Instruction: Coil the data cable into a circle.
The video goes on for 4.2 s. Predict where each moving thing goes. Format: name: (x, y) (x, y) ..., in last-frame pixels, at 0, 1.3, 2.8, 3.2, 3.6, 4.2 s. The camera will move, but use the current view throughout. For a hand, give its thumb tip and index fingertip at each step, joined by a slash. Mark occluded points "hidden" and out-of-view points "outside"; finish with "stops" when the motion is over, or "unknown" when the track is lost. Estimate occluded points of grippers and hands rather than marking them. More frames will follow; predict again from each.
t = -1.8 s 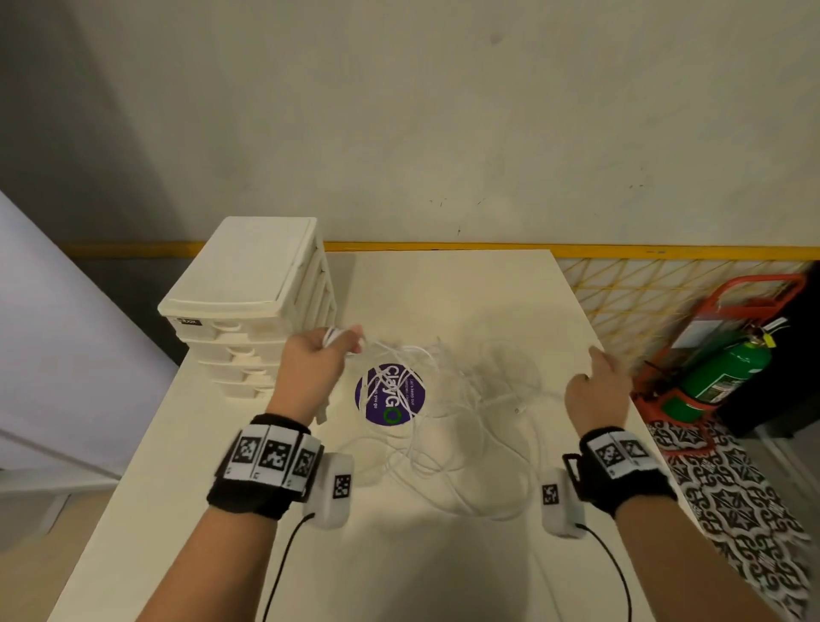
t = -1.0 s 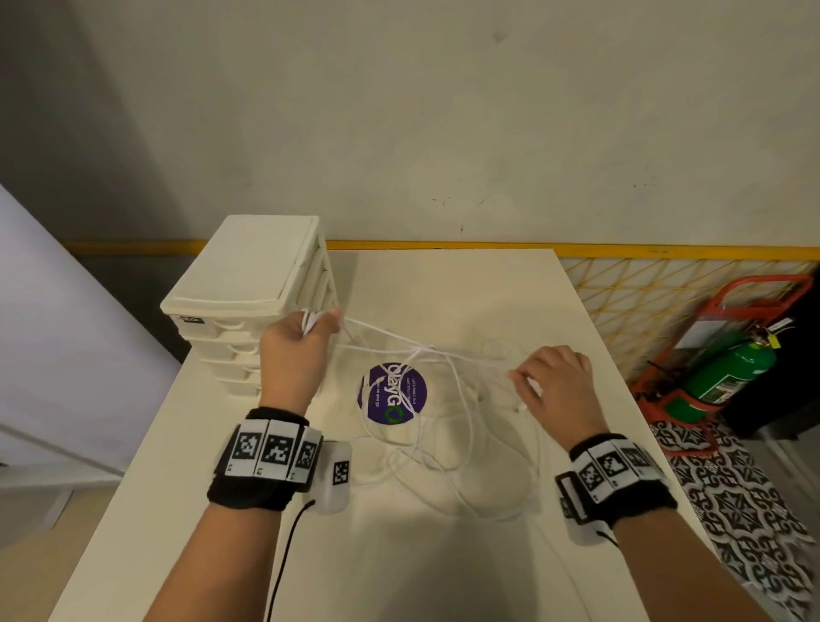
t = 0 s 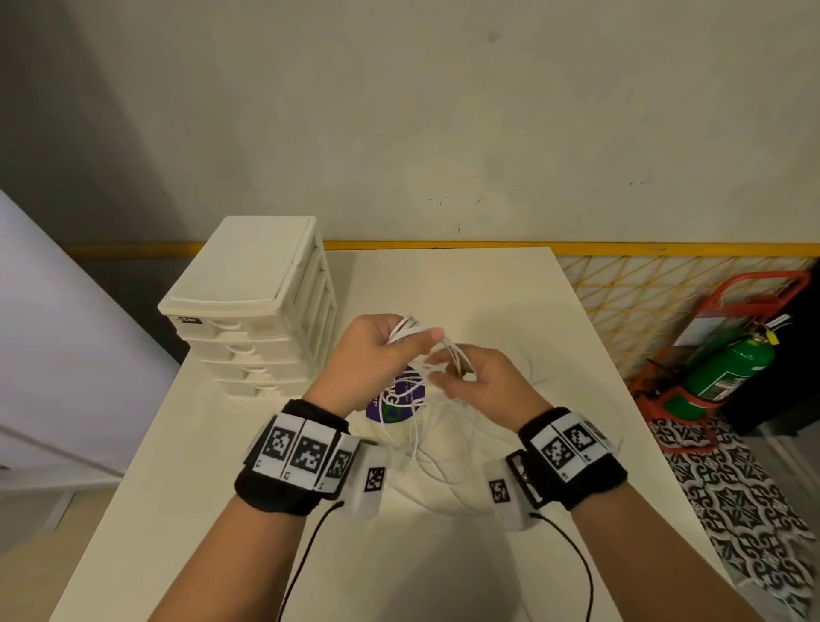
white data cable: (423, 385) (397, 352) (393, 365) (439, 397) (429, 394) (427, 379)
left hand: (439, 329)/(417, 359) (317, 268)/(339, 293) (350, 256)/(370, 278) (449, 336)/(442, 380) (415, 326)/(387, 363) (439, 368)/(414, 397)
right hand: (428, 377)/(425, 359) (449, 384)/(443, 394) (418, 391)/(413, 395) (443, 356)/(453, 345) (453, 372)/(453, 352) (455, 374)/(451, 396)

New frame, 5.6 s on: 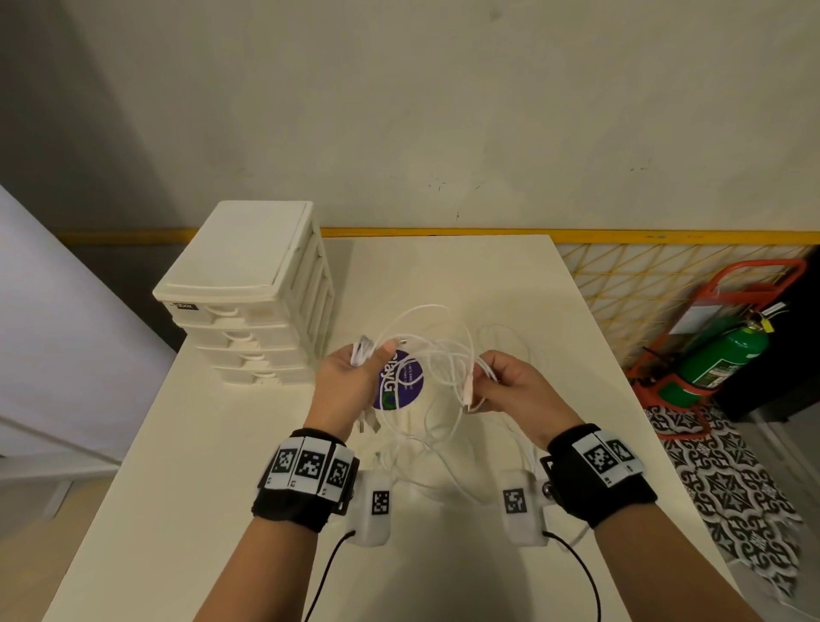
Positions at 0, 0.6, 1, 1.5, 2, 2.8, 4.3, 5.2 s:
white data cable: (425, 378) (399, 377) (405, 384) (377, 361) (419, 362) (452, 352) (434, 361) (421, 380)
left hand: (392, 341)/(377, 370) (363, 344)/(355, 364) (379, 351)/(371, 370) (312, 314)/(314, 333) (394, 341)/(387, 356) (450, 342)/(428, 368) (400, 319)/(391, 335) (401, 341)/(395, 352)
right hand: (469, 388)/(469, 385) (469, 411)/(460, 376) (521, 308)/(530, 284) (502, 450)/(505, 452) (485, 346)/(491, 350) (469, 336)/(462, 347) (486, 328)/(475, 308) (438, 361)/(429, 340)

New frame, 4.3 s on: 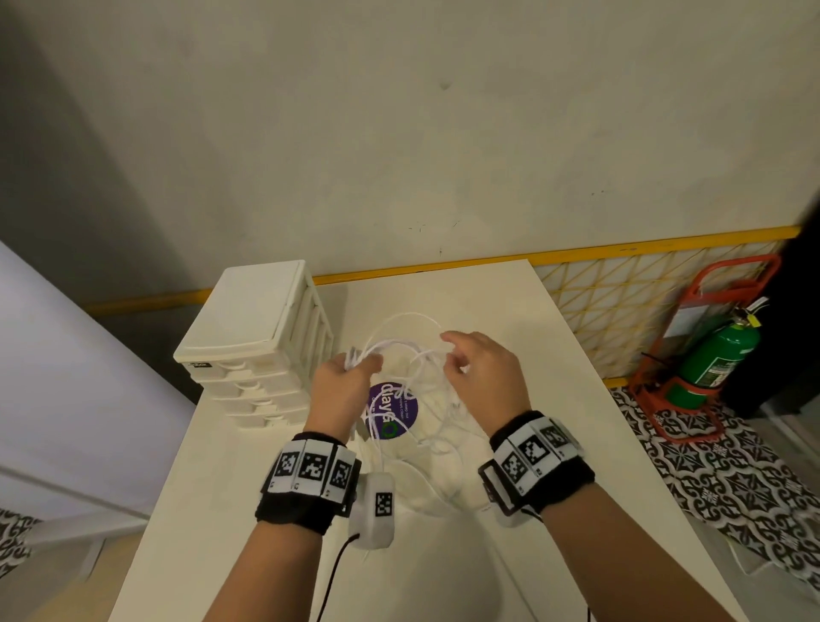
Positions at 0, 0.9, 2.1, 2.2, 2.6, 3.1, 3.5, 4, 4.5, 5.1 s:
white data cable: (410, 391) (402, 409) (398, 402) (394, 402) (383, 399) (409, 408) (392, 421) (395, 419) (343, 405) (365, 392)
left hand: (378, 358)/(371, 374) (381, 377)/(376, 387) (377, 371)/(374, 382) (376, 372)/(373, 383) (343, 371)/(340, 381) (392, 378)/(391, 394) (347, 413)/(345, 428) (376, 393)/(372, 406) (294, 405)/(294, 416) (324, 364)/(326, 379)
right hand: (451, 358)/(441, 342) (415, 391)/(407, 374) (404, 397)/(412, 378) (408, 400)/(408, 390) (476, 354)/(468, 358) (429, 348)/(434, 358) (521, 324)/(513, 324) (403, 407)/(413, 404) (540, 341)/(524, 333) (530, 378)/(529, 360)

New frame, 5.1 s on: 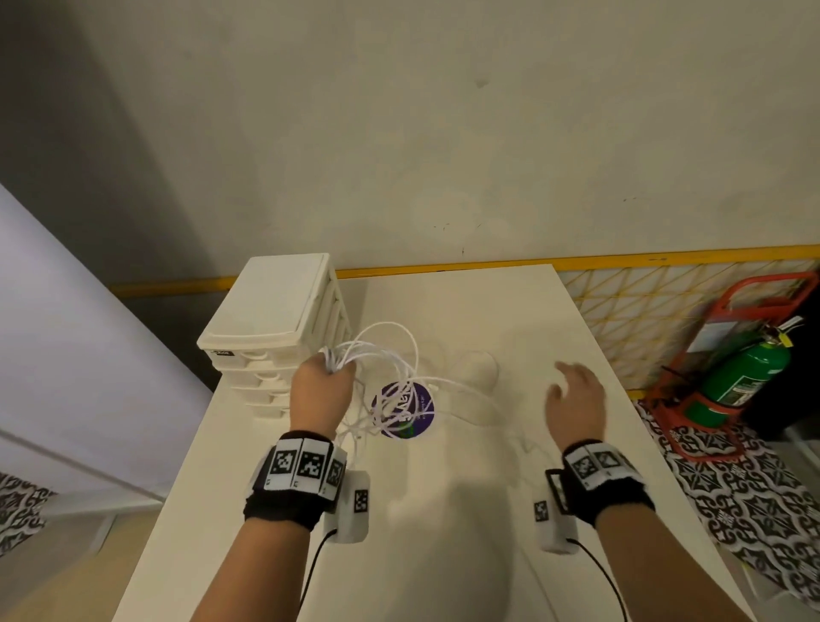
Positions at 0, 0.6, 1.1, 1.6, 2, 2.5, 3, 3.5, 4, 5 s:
white data cable: (387, 391) (415, 426) (381, 417) (404, 419) (407, 424) (388, 443) (405, 441) (367, 420) (407, 422) (397, 402)
left hand: (348, 360)/(349, 376) (408, 397)/(400, 408) (329, 438)/(321, 439) (380, 397)/(377, 411) (373, 402)/(366, 415) (346, 416)/(340, 429) (402, 407)/(384, 419) (280, 398)/(281, 437) (380, 381)/(364, 404) (376, 339)/(344, 368)
right hand: (555, 387)/(554, 368) (433, 377)/(429, 379) (602, 311)/(591, 306) (436, 389)/(437, 383) (463, 361)/(456, 369) (513, 358)/(508, 350) (407, 436)/(410, 416) (574, 363)/(558, 354) (482, 402)/(470, 391) (430, 388)/(429, 393)

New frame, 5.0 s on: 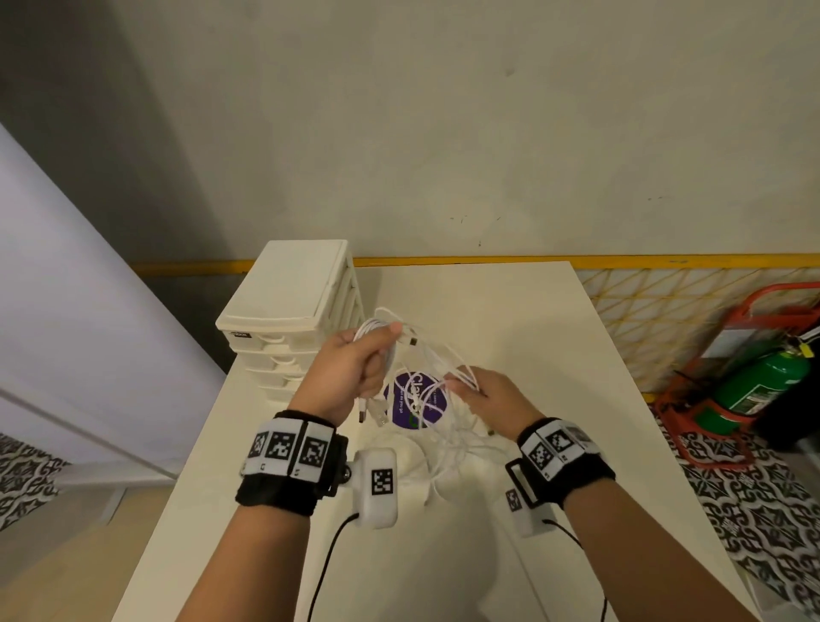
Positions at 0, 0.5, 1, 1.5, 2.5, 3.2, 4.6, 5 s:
white data cable: (416, 391) (426, 400) (395, 355) (395, 376) (423, 354) (407, 360) (408, 355) (429, 388)
left hand: (399, 328)/(366, 355) (437, 334)/(416, 362) (327, 272)/(347, 287) (398, 316)/(400, 327) (369, 261)/(382, 301) (266, 259)/(281, 296) (354, 266)/(371, 281) (438, 332)/(437, 359)
right hand: (448, 379)/(446, 384) (418, 369)/(413, 323) (428, 392)/(423, 399) (403, 400)/(401, 404) (483, 401)/(488, 396) (526, 392)/(523, 400) (449, 406)/(434, 384) (449, 364)/(434, 356)

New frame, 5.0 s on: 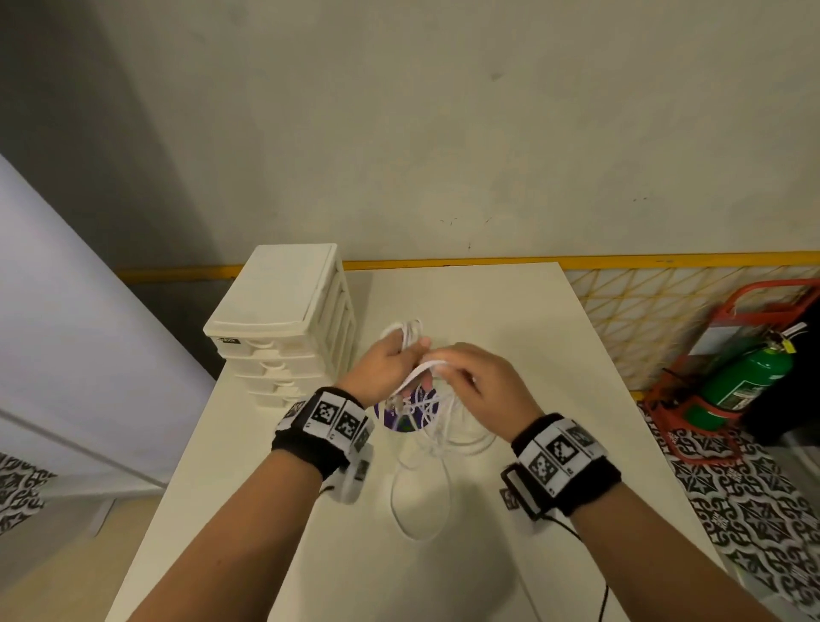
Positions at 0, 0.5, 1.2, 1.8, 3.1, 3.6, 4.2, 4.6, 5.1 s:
white data cable: (418, 391) (420, 357) (408, 380) (397, 371) (415, 419) (421, 412) (416, 342) (363, 346) (433, 392)
left hand: (427, 334)/(426, 361) (392, 299)/(385, 327) (359, 305)/(361, 335) (342, 318)/(346, 351) (399, 362)/(383, 383) (424, 365)/(390, 375) (383, 275)/(391, 313) (289, 244)/(307, 260) (424, 365)/(410, 392)
right hand: (437, 366)/(423, 359) (485, 362)/(492, 374) (498, 383)/(491, 346) (432, 402)/(425, 415) (487, 343)/(473, 332) (429, 398)/(426, 393) (470, 405)/(463, 409) (451, 438)/(455, 439) (485, 346)/(482, 347)

